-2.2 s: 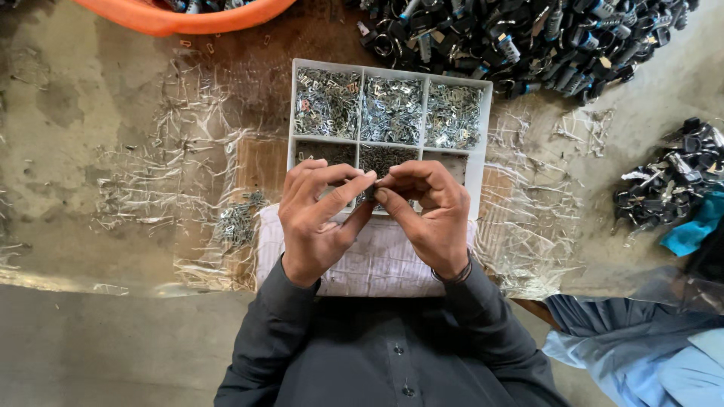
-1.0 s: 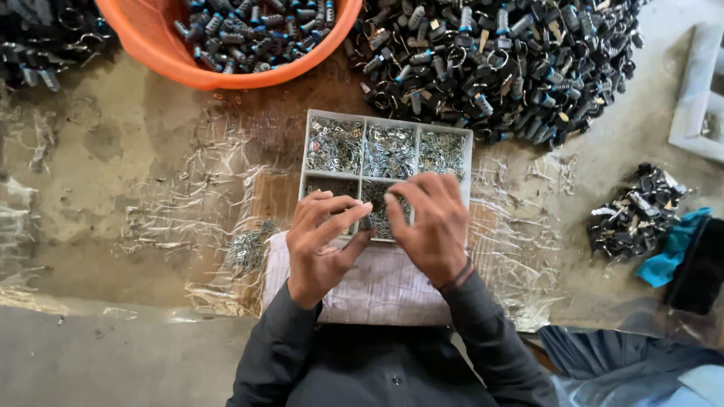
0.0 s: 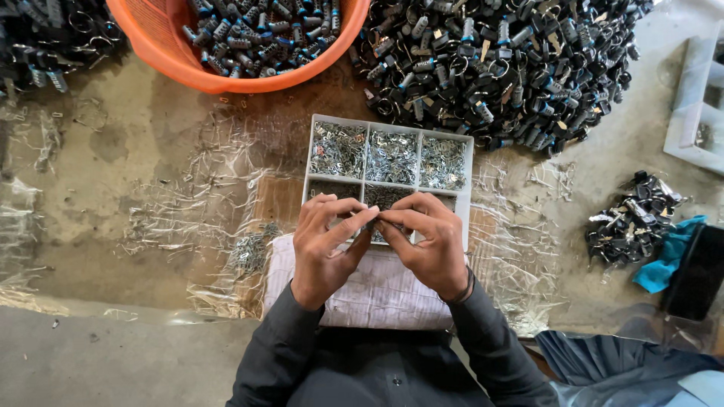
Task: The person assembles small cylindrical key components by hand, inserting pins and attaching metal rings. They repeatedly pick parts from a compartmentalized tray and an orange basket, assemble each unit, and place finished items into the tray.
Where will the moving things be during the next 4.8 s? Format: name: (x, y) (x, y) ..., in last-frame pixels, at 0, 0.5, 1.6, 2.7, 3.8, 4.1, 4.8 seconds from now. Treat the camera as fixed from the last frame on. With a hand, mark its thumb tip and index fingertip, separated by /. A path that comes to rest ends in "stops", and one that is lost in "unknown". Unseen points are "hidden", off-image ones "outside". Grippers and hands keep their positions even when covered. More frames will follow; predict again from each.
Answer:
grey lock cylinder with blue end: (372, 223) (376, 229) (359, 227) (371, 284) (348, 311) (391, 336) (409, 346)
left hand: (369, 227)/(374, 207) (367, 240)/(366, 217) (364, 235)/(354, 216) (375, 294)/(368, 273) (354, 319)/(342, 302) (393, 344)/(390, 322) (408, 357)/(411, 330)
right hand: (383, 224)/(382, 213) (398, 231)/(404, 217) (593, 214)/(600, 207) (485, 271)/(507, 258) (377, 344)/(375, 329) (406, 339)/(408, 332) (421, 343)/(423, 339)

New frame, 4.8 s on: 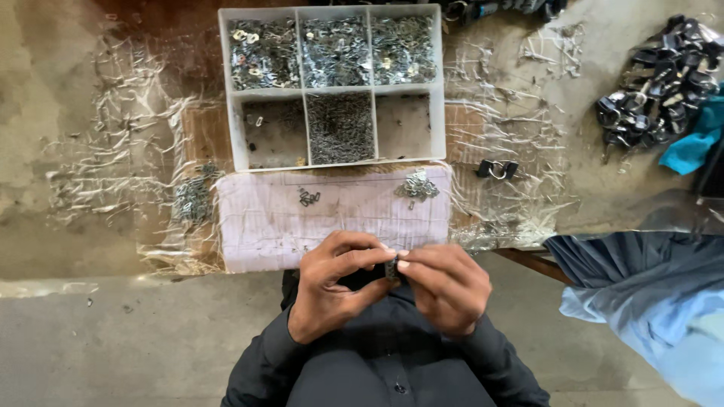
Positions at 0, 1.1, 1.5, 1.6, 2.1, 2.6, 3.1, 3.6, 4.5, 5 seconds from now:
grey lock cylinder with blue end: (391, 269) (384, 266) (236, 262) (209, 269) (256, 259) (300, 248) (276, 252) (301, 259) (373, 269) (380, 264)
left hand: (393, 281)/(391, 252) (380, 280)/(380, 254) (258, 275)/(224, 255) (235, 278)/(194, 262) (272, 273)/(242, 251) (311, 264)/(289, 238) (290, 267)/(263, 244) (313, 277)/(292, 249) (375, 286)/(370, 254) (378, 276)/(376, 253)
right hand: (406, 264)/(405, 260) (396, 260)/(393, 249) (265, 244)/(259, 202) (234, 231)/(229, 176) (323, 274)/(308, 267) (346, 257)/(344, 248) (321, 272)/(301, 263) (353, 269)/(350, 259) (380, 265)/(403, 267) (390, 262)/(398, 253)

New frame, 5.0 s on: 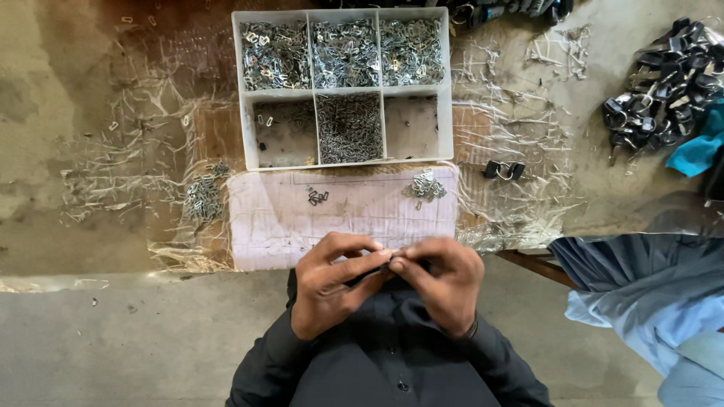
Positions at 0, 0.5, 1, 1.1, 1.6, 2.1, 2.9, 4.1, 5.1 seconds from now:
grey lock cylinder with blue end: (387, 263) (308, 256) (362, 260) (372, 260) (380, 267) (391, 275) (399, 267) (405, 267) (383, 257)
left hand: (386, 276)/(384, 252) (324, 276)/(301, 247) (367, 280)/(354, 250) (375, 279)/(365, 249) (382, 281)/(376, 253) (391, 290)/(388, 262) (401, 283)/(399, 255) (402, 274)/(403, 251) (387, 271)/(380, 244)
right hand: (397, 262)/(405, 253) (326, 262)/(332, 205) (388, 268)/(389, 260) (394, 264)/(401, 258) (388, 274)/(394, 269) (402, 275)/(405, 257) (418, 275)/(423, 266) (409, 259)/(416, 239) (399, 260)/(411, 242)

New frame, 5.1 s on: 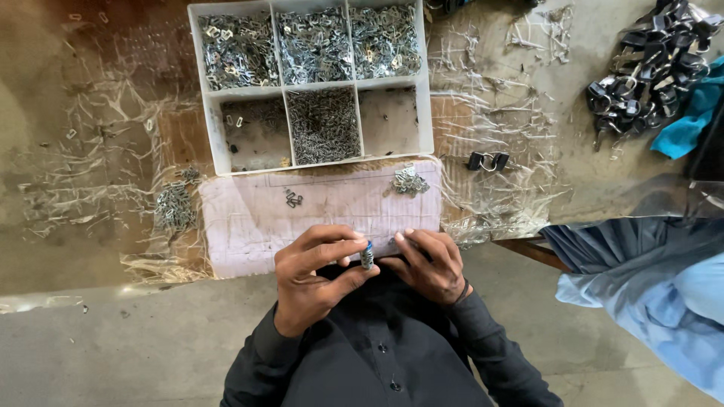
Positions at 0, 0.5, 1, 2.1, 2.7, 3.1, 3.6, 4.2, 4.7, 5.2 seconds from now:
grey lock cylinder with blue end: (366, 256) (380, 258) (383, 265) (221, 267) (239, 253) (235, 254) (230, 251) (266, 249) (294, 253) (322, 251)
left hand: (372, 269)/(363, 243) (382, 273)/(376, 245) (384, 279)/(381, 250) (244, 276)/(201, 259) (258, 264)/(224, 242) (256, 266)/(218, 245) (252, 264)/(214, 242) (282, 262)/(250, 240) (307, 266)/(282, 241) (326, 264)/(305, 239)
right hand: (387, 254)/(397, 237) (415, 261)/(419, 254) (398, 264)/(400, 263) (233, 236)/(223, 185) (269, 251)/(249, 190) (251, 233)/(235, 173) (257, 233)/(235, 172) (319, 254)/(312, 246) (313, 260)/(299, 253) (342, 252)/(337, 225)

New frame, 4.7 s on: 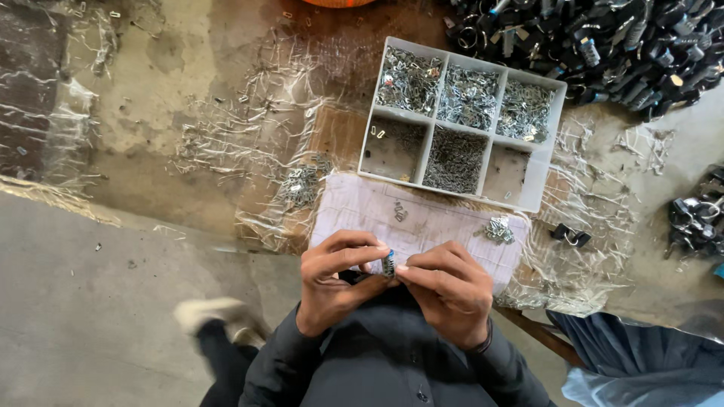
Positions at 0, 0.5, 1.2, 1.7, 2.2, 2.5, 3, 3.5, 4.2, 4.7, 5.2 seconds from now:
grey lock cylinder with blue end: (389, 263) (408, 270) (451, 274) (463, 274) (452, 274) (458, 274) (456, 279) hidden hidden hidden hidden
pair of black keys on a ring: (570, 235) (570, 235) (569, 240) (509, 293) (478, 284) (482, 282) (468, 292) hidden hidden hidden hidden
left hand: (391, 279)/(385, 250) (408, 283)/(408, 255) (439, 274)/(450, 266) (455, 282)/(466, 266) (443, 278)/(451, 266) (455, 282)/(454, 263) (443, 279)/(462, 268) (414, 257)/(413, 239) (389, 155)/(396, 141) (381, 51)/(374, 17) outside
right hand: (402, 275)/(401, 265) (422, 276)/(424, 251) (551, 249)/(573, 235) (496, 294)/(509, 284) (464, 282)/(473, 270) (468, 285)/(473, 272) (468, 287)/(467, 276) (606, 165)/(611, 136) (529, 193)/(540, 173) (509, 175)/(518, 162) (507, 175)/(515, 165)

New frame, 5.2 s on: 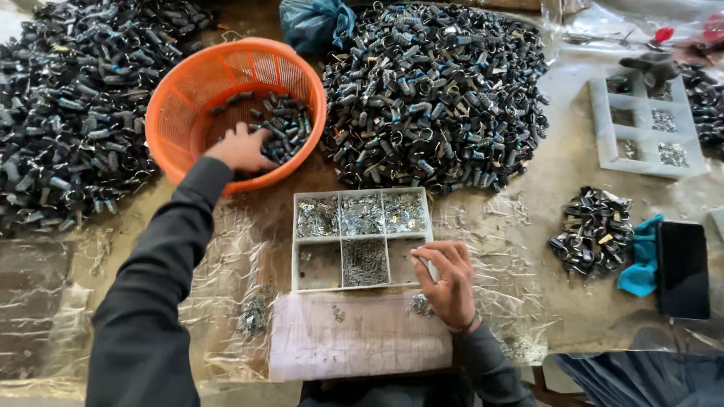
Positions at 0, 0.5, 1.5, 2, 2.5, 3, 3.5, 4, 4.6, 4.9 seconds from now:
handful of grey lock cylinders: (269, 147) (260, 140) (324, 273) (314, 265) stops
handful of grey lock cylinders: hidden hidden hidden hidden hidden (292, 162) (277, 166) (269, 150) (424, 256) (408, 259)
left hand: (292, 169)/(283, 125) (282, 146)/(279, 137) (322, 270)/(327, 252) (286, 178)/(268, 128) (316, 177)/(311, 153) (306, 179)/(306, 148) (297, 168)/(291, 158) (296, 144)/(296, 147) (413, 261)/(416, 250) (400, 246)/(409, 231)
right hand: (416, 261)/(417, 252) (421, 260)/(421, 252) (421, 261)/(422, 255) (422, 258)/(423, 251) (424, 252)/(425, 245) (422, 255)/(423, 248) (420, 256)/(421, 249) (419, 257)/(421, 250) (440, 246)/(441, 237) (435, 250)/(437, 241)

